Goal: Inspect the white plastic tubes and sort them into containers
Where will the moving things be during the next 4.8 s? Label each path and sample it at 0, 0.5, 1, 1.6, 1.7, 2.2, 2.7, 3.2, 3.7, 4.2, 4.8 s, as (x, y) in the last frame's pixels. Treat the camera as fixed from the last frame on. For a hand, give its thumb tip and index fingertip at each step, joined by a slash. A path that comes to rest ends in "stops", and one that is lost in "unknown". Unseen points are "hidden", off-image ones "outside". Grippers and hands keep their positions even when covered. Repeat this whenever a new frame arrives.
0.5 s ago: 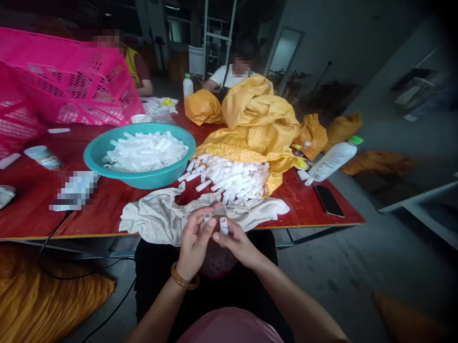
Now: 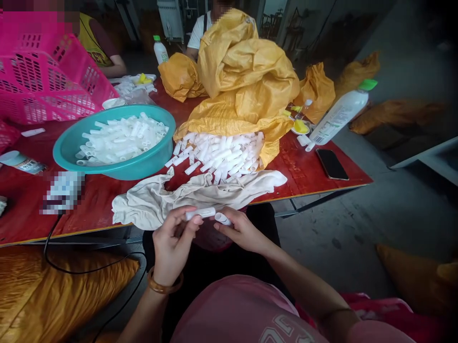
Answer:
white plastic tube: (223, 219) (222, 231) (216, 234) hidden hidden hidden hidden hidden hidden hidden hidden
translucent plastic cap: (201, 213) (212, 225) (209, 232) hidden hidden hidden hidden hidden hidden hidden hidden
white plastic tube: hidden hidden hidden hidden hidden (215, 184) (216, 218) (210, 227) (209, 225) (210, 237) hidden
translucent plastic cap: hidden hidden hidden hidden hidden hidden (193, 219) (204, 225) (201, 222) (203, 235) hidden
left hand: (199, 220)/(195, 209) (213, 228)/(214, 215) (211, 234)/(211, 250) (118, 168)/(121, 162) (95, 150)/(100, 146) (129, 150)/(124, 145) (192, 221)/(195, 213) (199, 220)/(203, 219) (195, 226)/(197, 237) (200, 236)/(204, 237) (102, 157)/(107, 154)
right hand: (216, 226)/(212, 221) (216, 238)/(214, 235) (215, 239)/(212, 236) (195, 192)/(188, 188) (186, 173)/(183, 173) (218, 184)/(215, 178) (209, 225)/(207, 222) (208, 231)/(203, 227) (208, 231)/(204, 228) (209, 240)/(206, 239) (204, 166)/(200, 169)

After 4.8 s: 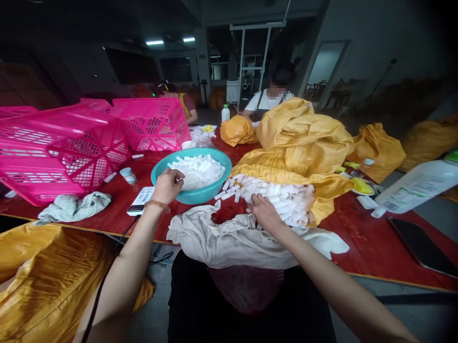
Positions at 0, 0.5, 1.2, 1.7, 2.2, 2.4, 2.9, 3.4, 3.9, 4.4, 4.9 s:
white plastic tube: hidden (279, 188) (258, 261) (260, 279) (253, 264) (255, 272) hidden hidden hidden hidden hidden
translucent plastic cap: hidden hidden (239, 249) (246, 268) (246, 258) (248, 266) hidden hidden hidden hidden hidden
white plastic tube: hidden hidden hidden hidden hidden hidden hidden hidden (271, 219) (261, 260) (256, 255)
translucent plastic cap: hidden hidden hidden hidden hidden hidden hidden hidden (213, 202) (247, 254) (249, 251)
left hand: (184, 184)/(186, 181) (188, 189)/(191, 186) (243, 248)/(243, 247) (241, 260)/(242, 256) (247, 258)/(244, 279) (252, 277)/(248, 284) (213, 228)/(214, 224) (200, 181)/(197, 178) (212, 206)/(215, 197) (253, 256)/(256, 248) (249, 253)/(244, 270)
right hand: (254, 207)/(249, 208) (275, 189)/(271, 186) (252, 268)/(250, 268) (253, 288)/(248, 285) (253, 270)/(247, 262) (250, 279)/(246, 273) (272, 225)/(265, 223) (267, 207)/(264, 203) (271, 213)/(265, 210) (259, 264)/(254, 258) (258, 261)/(251, 252)

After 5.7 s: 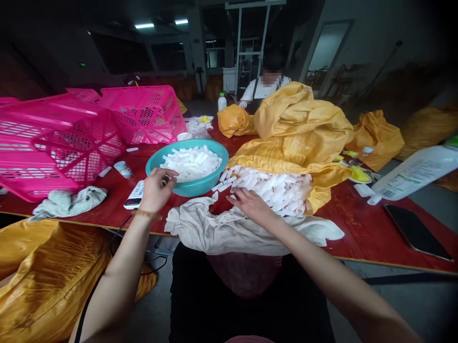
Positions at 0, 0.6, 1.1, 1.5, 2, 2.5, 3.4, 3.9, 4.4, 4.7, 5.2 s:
white plastic tube: hidden (270, 231) (257, 246) (256, 256) (251, 245) (257, 243) (263, 294) (253, 280) hidden hidden hidden
translucent plastic cap: hidden hidden (234, 234) (248, 250) (243, 241) (250, 239) (252, 274) (246, 274) hidden hidden hidden
left hand: (176, 180)/(178, 177) (181, 178)/(178, 174) (234, 237)/(235, 228) (244, 243)/(246, 243) (244, 238)/(240, 256) (252, 236)/(246, 255) (252, 281)/(252, 285) (243, 295)/(252, 282) (206, 209)/(208, 207) (183, 169)/(184, 164) (186, 171)/(187, 169)
right hand: (242, 206)/(231, 202) (271, 238)/(263, 240) (254, 251)/(252, 252) (252, 259)/(248, 257) (257, 249)/(250, 240) (263, 249)/(256, 242) (257, 281)/(266, 288) (254, 293)/(249, 288) (262, 209)/(255, 207) (257, 196)/(252, 197) (280, 217)/(270, 214)

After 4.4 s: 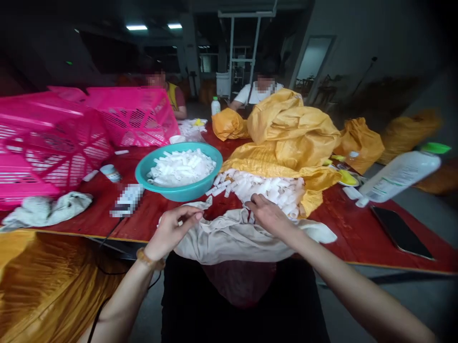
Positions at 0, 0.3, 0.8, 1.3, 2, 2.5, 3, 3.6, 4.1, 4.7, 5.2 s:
white plastic tube: hidden hidden (271, 225) (256, 238) (247, 259) (251, 261) (250, 265) (251, 281) hidden hidden hidden
translucent plastic cap: hidden hidden hidden (193, 191) (240, 255) (240, 253) (242, 258) (241, 265) hidden hidden hidden
white plastic tube: hidden hidden hidden hidden hidden hidden hidden hidden hidden (266, 195) (252, 243)
translucent plastic cap: hidden hidden hidden hidden hidden hidden hidden hidden hidden (176, 174) (234, 241)
left hand: (199, 216)/(201, 213) (175, 173)/(176, 167) (178, 175)/(179, 173) (195, 194)/(190, 190) (237, 252)/(245, 240) (237, 255)/(238, 263) (240, 267)/(244, 264) (237, 278)/(245, 270) (197, 210)/(198, 205) (186, 176)/(185, 172) (238, 244)/(240, 235)
right hand: (256, 213)/(249, 211) (251, 201)/(246, 201) (275, 222)/(264, 219) (252, 245)/(246, 242) (243, 264)/(236, 257) (247, 270)/(243, 268) (248, 272)/(242, 272) (248, 269)/(242, 279) (261, 237)/(252, 233) (264, 199)/(261, 198) (248, 253)/(242, 249)

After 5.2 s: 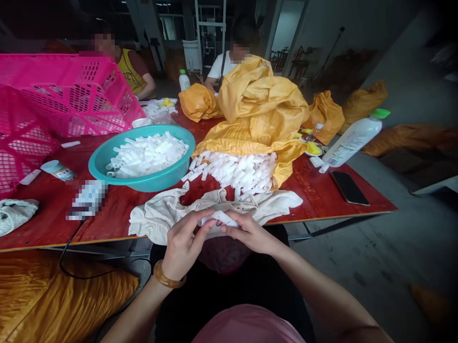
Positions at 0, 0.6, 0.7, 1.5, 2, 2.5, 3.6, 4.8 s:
white plastic tube: (227, 219) (222, 230) (221, 229) (229, 260) (226, 255) hidden hidden hidden
translucent plastic cap: (208, 221) (214, 226) (214, 226) (219, 246) (220, 249) hidden hidden hidden
translucent plastic cap: hidden hidden hidden hidden hidden hidden (217, 224) (223, 232)
left hand: (211, 223)/(213, 214) (210, 227)/(210, 238) (211, 226)/(211, 240) (217, 250)/(220, 250) (201, 243)/(205, 231) (130, 173)/(136, 167) (213, 223)/(215, 218) (220, 248)/(223, 235)
right hand: (223, 229)/(217, 227) (223, 235)/(217, 228) (225, 233)/(218, 225) (220, 246)/(226, 254) (231, 263)/(223, 249) (249, 194)/(243, 196) (225, 233)/(218, 229) (228, 244)/(228, 245)

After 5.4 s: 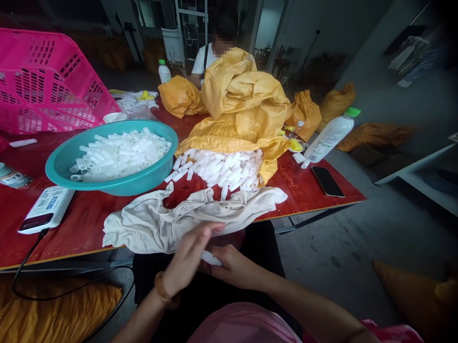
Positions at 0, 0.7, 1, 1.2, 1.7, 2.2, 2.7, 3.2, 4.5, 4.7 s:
white plastic tube: (213, 260) (215, 261) (218, 262) (215, 247) hidden hidden hidden hidden hidden hidden
translucent plastic cap: (205, 255) (207, 245) (209, 246) (209, 238) hidden hidden hidden hidden hidden hidden
white plastic tube: hidden hidden hidden hidden hidden (236, 172) (216, 217) (216, 234) hidden hidden
translucent plastic cap: hidden hidden hidden hidden hidden hidden (199, 211) (203, 225) hidden hidden
left hand: (205, 228)/(220, 224) (208, 238)/(210, 235) (207, 238)/(208, 235) (207, 241)/(212, 229) (135, 183)/(140, 177) (137, 160)/(136, 160) (196, 218)/(200, 208) (196, 225)/(197, 220) (131, 172)/(124, 168) (123, 169)/(117, 162)
right hand: (208, 271)/(205, 270) (212, 250)/(214, 255) (215, 242)/(214, 251) (214, 255)/(203, 247) (230, 196)/(221, 194) (230, 179)/(233, 178) (219, 229)/(216, 230) (211, 243)/(207, 242) (224, 179)/(220, 181) (223, 180)/(218, 176)

